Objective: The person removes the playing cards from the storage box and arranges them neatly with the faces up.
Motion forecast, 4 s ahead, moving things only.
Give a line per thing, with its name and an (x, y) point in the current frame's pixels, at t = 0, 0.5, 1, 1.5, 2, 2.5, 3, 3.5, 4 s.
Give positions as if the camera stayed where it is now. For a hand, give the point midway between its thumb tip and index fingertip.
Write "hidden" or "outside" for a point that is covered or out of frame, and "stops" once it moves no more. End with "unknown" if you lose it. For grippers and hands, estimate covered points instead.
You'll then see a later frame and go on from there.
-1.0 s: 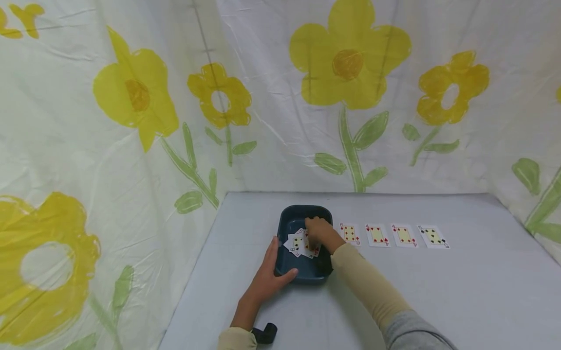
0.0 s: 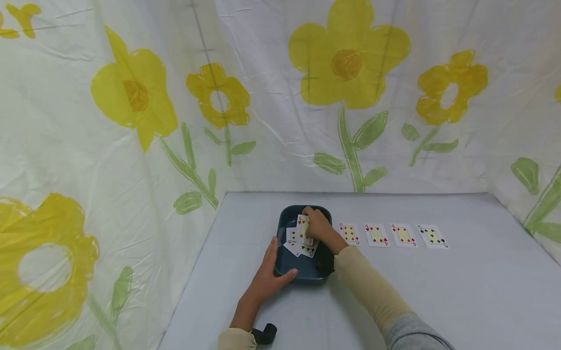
red hearts playing card: (304, 229) (302, 226) (308, 217) (324, 219) (345, 230) (353, 252) (352, 258) stops
right hand: (302, 224) (302, 217) (309, 210) (326, 212) (347, 223) (354, 244) (353, 250) stops

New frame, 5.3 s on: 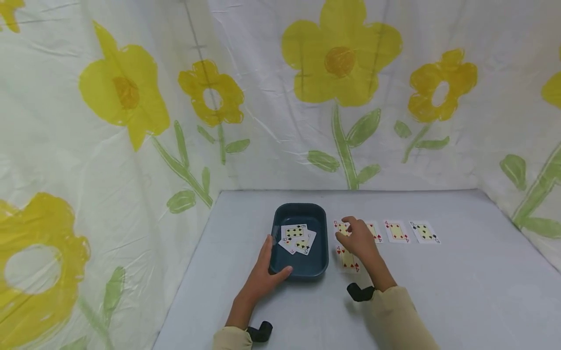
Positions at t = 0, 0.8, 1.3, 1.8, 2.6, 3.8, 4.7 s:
ten of spades playing card: (295, 233) (295, 233) (295, 233) (295, 233) (291, 233) (295, 228) (313, 224)
right hand: (336, 227) (315, 215) (305, 214) (294, 219) (291, 231) (295, 225) (314, 221)

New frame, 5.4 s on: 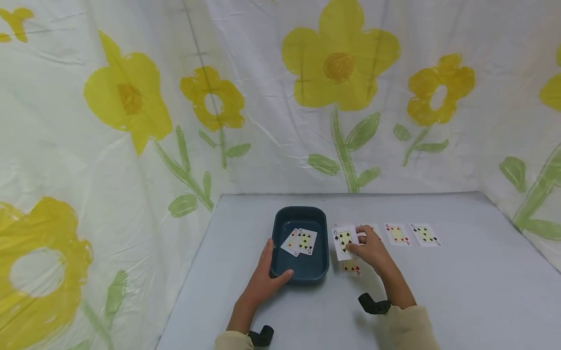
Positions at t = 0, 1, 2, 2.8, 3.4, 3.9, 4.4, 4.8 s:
ten of spades playing card: (346, 242) (377, 260) stops
right hand: (347, 239) (381, 258) (385, 262) (386, 258) (356, 229) (322, 216) (302, 219) (297, 232)

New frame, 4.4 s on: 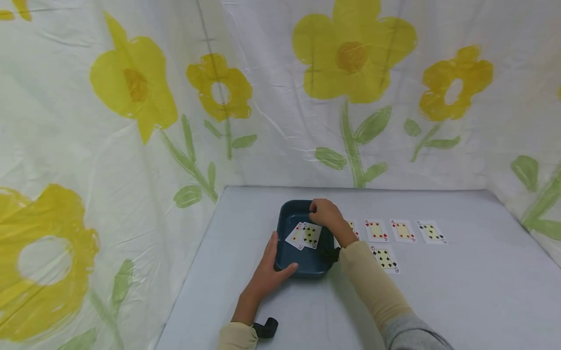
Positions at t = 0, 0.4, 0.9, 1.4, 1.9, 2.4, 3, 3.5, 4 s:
eight of spades playing card: (310, 235) (310, 235) (309, 238) (307, 235) (304, 238) (304, 229) (337, 229) (374, 242) (401, 252)
right hand: (308, 213) (302, 226) (299, 236) (298, 234) (300, 229) (304, 223) (341, 223) (378, 238) (405, 248)

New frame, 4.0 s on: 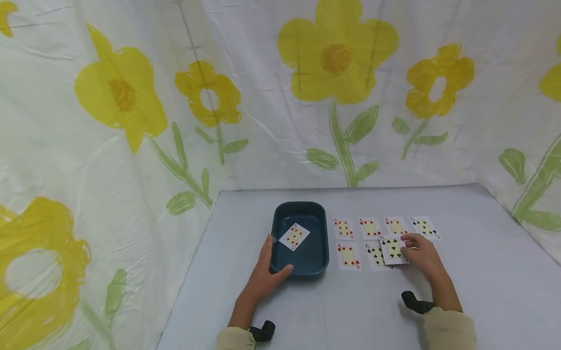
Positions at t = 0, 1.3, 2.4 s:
eight of spades playing card: (394, 249) (405, 255) (412, 257)
right hand: (399, 245) (414, 251) (347, 210)

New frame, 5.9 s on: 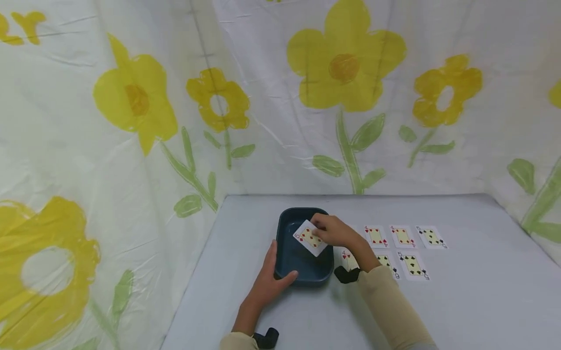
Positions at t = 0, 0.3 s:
red diamonds playing card: (311, 237) (328, 243)
right hand: (308, 231) (325, 235)

